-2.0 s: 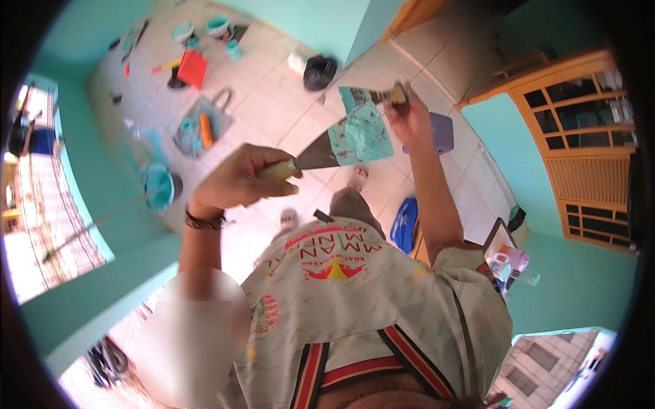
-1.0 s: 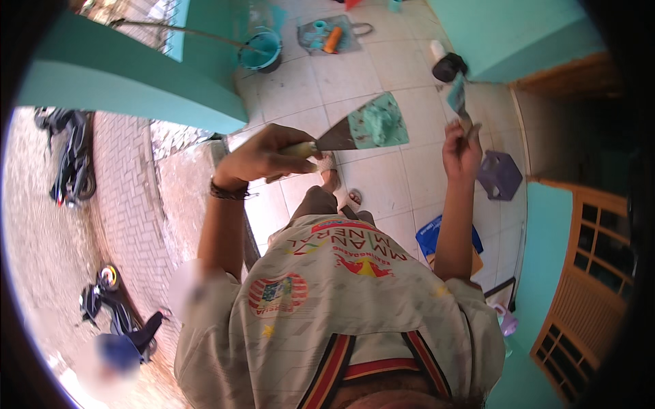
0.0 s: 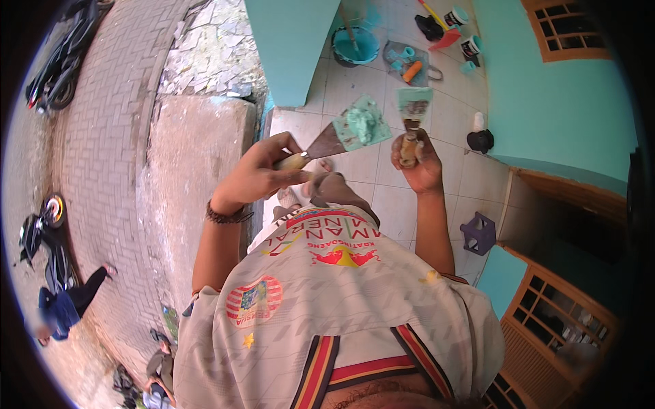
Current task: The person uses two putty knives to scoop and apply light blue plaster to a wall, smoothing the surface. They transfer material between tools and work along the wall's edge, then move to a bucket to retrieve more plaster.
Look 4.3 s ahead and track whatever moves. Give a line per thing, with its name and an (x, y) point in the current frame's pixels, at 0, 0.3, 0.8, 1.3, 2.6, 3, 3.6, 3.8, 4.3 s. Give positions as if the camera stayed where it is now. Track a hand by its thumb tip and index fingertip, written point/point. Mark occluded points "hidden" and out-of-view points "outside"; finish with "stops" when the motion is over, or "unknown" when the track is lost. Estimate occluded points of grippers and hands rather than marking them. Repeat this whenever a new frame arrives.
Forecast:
wide putty knife: (330, 141) (261, 77) (174, 70) (114, 105) (114, 86) (105, 84) (105, 102) (102, 106) (100, 104)
narrow putty knife: (412, 123) (346, 56) (254, 67) (159, 141) (110, 130) (95, 118) (96, 125) (82, 122) (81, 119)
left hand: (309, 177)/(299, 163) (230, 116)/(225, 102) (144, 90)/(149, 76) (101, 116)/(105, 105) (105, 102)/(111, 95) (96, 101)/(102, 92) (97, 114)/(101, 105) (93, 118)/(98, 110) (92, 114)/(97, 110)
right hand: (425, 147)/(410, 134) (359, 73)/(357, 57) (263, 84)/(270, 64) (151, 161)/(163, 150) (101, 144)/(109, 142) (87, 131)/(94, 130) (88, 139)/(95, 139) (77, 137)/(77, 137) (77, 134)/(75, 134)

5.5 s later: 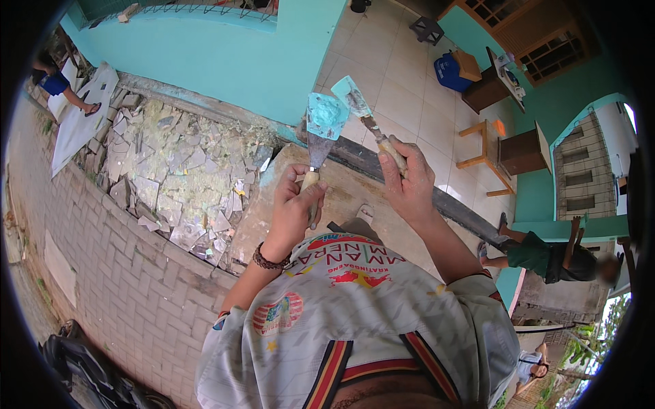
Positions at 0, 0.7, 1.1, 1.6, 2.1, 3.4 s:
wide putty knife: (320, 145) (307, 162) (311, 164) (309, 159) (302, 167) (288, 163)
narrow putty knife: (372, 125) (342, 148) (351, 152) (348, 143) (345, 143) (335, 137)
left hand: (323, 182)/(314, 174) (315, 199)/(306, 188) (317, 201)/(306, 191) (314, 194)/(303, 185) (315, 198)/(307, 196) (300, 195)/(289, 188)
right hand: (383, 157)/(393, 142) (358, 173)/(365, 156) (364, 176)/(371, 160) (365, 165)/(364, 156) (363, 162)/(361, 158) (353, 153)/(351, 150)

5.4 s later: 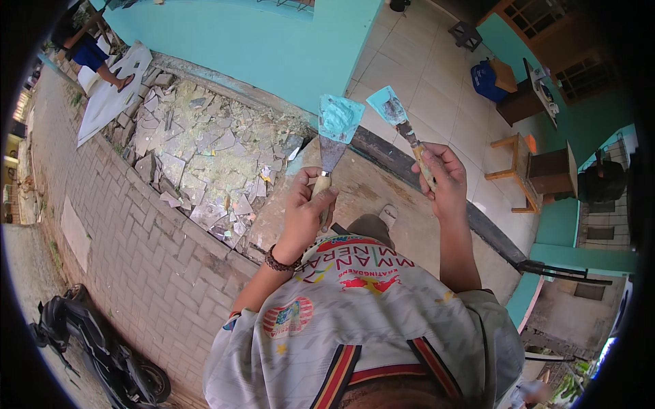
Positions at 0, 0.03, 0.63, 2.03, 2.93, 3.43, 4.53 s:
wide putty knife: (332, 148) (335, 148) (353, 140) (367, 148) (370, 147) (367, 153) (354, 182)
narrow putty knife: (407, 133) (410, 133) (429, 143) (441, 132) (450, 130) (450, 130) (435, 141)
left hand: (336, 189)/(328, 176) (337, 188)/(330, 175) (350, 180)/(344, 167) (352, 186)/(344, 174) (354, 177)/(347, 166) (350, 186)/(344, 175) (331, 222)/(328, 203)
right hand: (426, 152)/(421, 149) (428, 153)/(424, 149) (448, 162)/(446, 156) (464, 144)/(462, 138) (468, 157)/(472, 142) (467, 148)/(469, 139) (456, 152)/(454, 141)

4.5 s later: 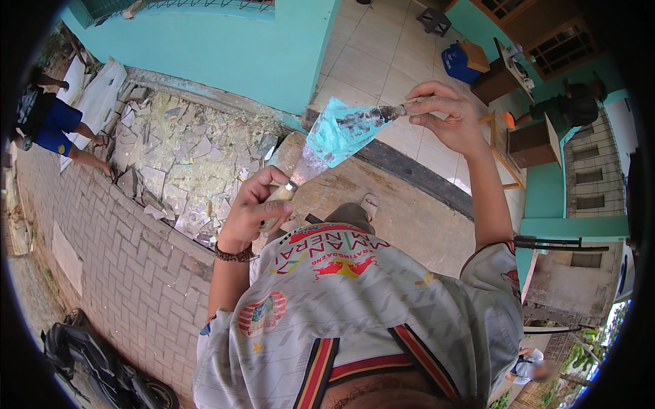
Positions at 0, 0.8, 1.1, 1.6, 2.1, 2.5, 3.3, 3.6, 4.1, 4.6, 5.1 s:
wide putty knife: (310, 165) (302, 159) (295, 150) (238, 115) (169, 73) (115, 72) (68, 93) (63, 81) (70, 61) (77, 53) (89, 41)
narrow putty knife: (389, 113) (412, 109) (387, 109) (301, 108) (200, 68) (129, 59) (78, 76) (68, 70) (69, 63) (74, 55) (88, 39)
left hand: (291, 207)/(287, 189) (280, 198)/(280, 183) (273, 187)/(273, 174) (238, 147)/(235, 139) (176, 89)/(171, 89) (122, 77)/(120, 80) (71, 96)/(70, 97) (64, 85)/(64, 86) (67, 70)/(69, 67) (72, 63)/(74, 59) (83, 52)/(85, 47)
right hand: (413, 123)/(408, 111) (430, 125)/(429, 110) (405, 123)/(404, 109) (324, 117)/(314, 113) (212, 67)/(210, 71) (135, 56)/(137, 60) (79, 73)/(81, 77) (68, 69)/(70, 71) (67, 66)/(70, 66) (70, 59)/(73, 58) (85, 43)/(88, 42)

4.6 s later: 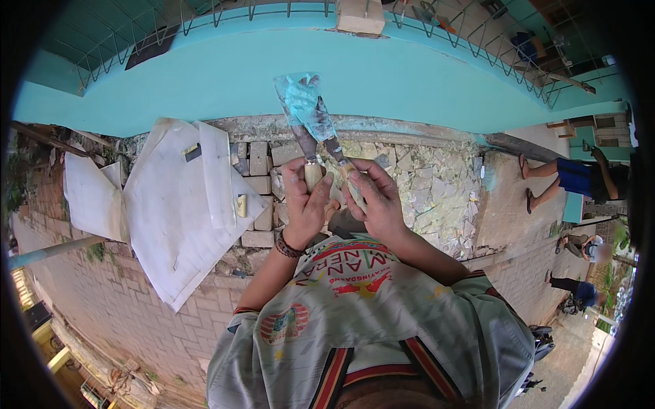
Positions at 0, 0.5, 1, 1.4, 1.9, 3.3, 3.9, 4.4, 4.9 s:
wide putty knife: (305, 135) (346, 92) (351, 82) (342, 94) (336, 100) (303, 97) (277, 103) (295, 99) (338, 97)
narrow putty knife: (336, 152) (376, 91) (375, 87) (355, 105) (350, 103) (369, 74) (366, 43) (370, 57) (368, 54)
left hand: (328, 178)/(312, 162) (363, 132)/(347, 115) (356, 113)/(349, 99) (338, 113)/(337, 105) (325, 111)/(330, 108) (290, 112)/(297, 107) (268, 120)/(274, 113) (284, 115)/(290, 109) (327, 108)/(330, 104)
right hand: (355, 172)/(347, 164) (391, 107)/(382, 103) (388, 103)/(382, 97) (362, 114)/(358, 109) (359, 113)/(353, 107) (363, 85)/(369, 74) (352, 52)/(362, 49) (365, 74)/(369, 63) (382, 57)/(391, 50)

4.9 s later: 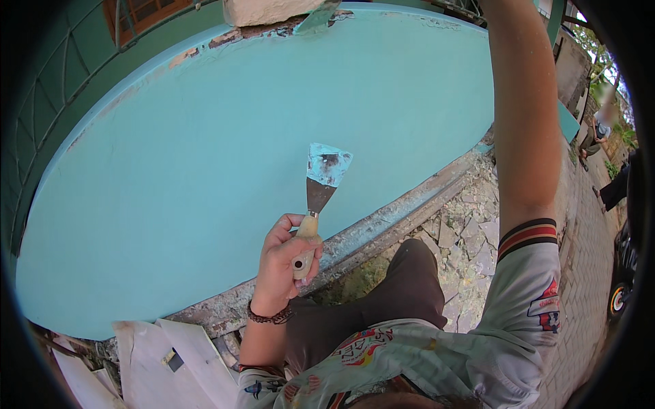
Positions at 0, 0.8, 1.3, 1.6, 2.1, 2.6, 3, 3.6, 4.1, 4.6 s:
wide putty knife: (317, 198) (311, 195) (307, 199) (299, 204) (295, 210) (296, 215) (298, 218) (299, 220) stops
narrow putty knife: (325, 12) outside (356, 42) (338, 29) (369, 30) (341, 28) (363, 28) (330, 24) (351, 33) (349, 26)
left hand: (309, 236)/(311, 225) (302, 233)/(304, 221) (299, 235)/(300, 222) (291, 240)/(292, 228) (289, 244)/(289, 234) (288, 249)/(291, 237) (292, 251)/(292, 242) (291, 256)/(295, 243) stops
right hand: outside outside (396, 34)/(392, 32) (378, 17)/(375, 18) (403, 22)/(401, 26) (378, 19)/(378, 21) (402, 19)/(401, 19) (366, 11)/(369, 11) (387, 21)/(386, 26) (382, 14)/(383, 23)

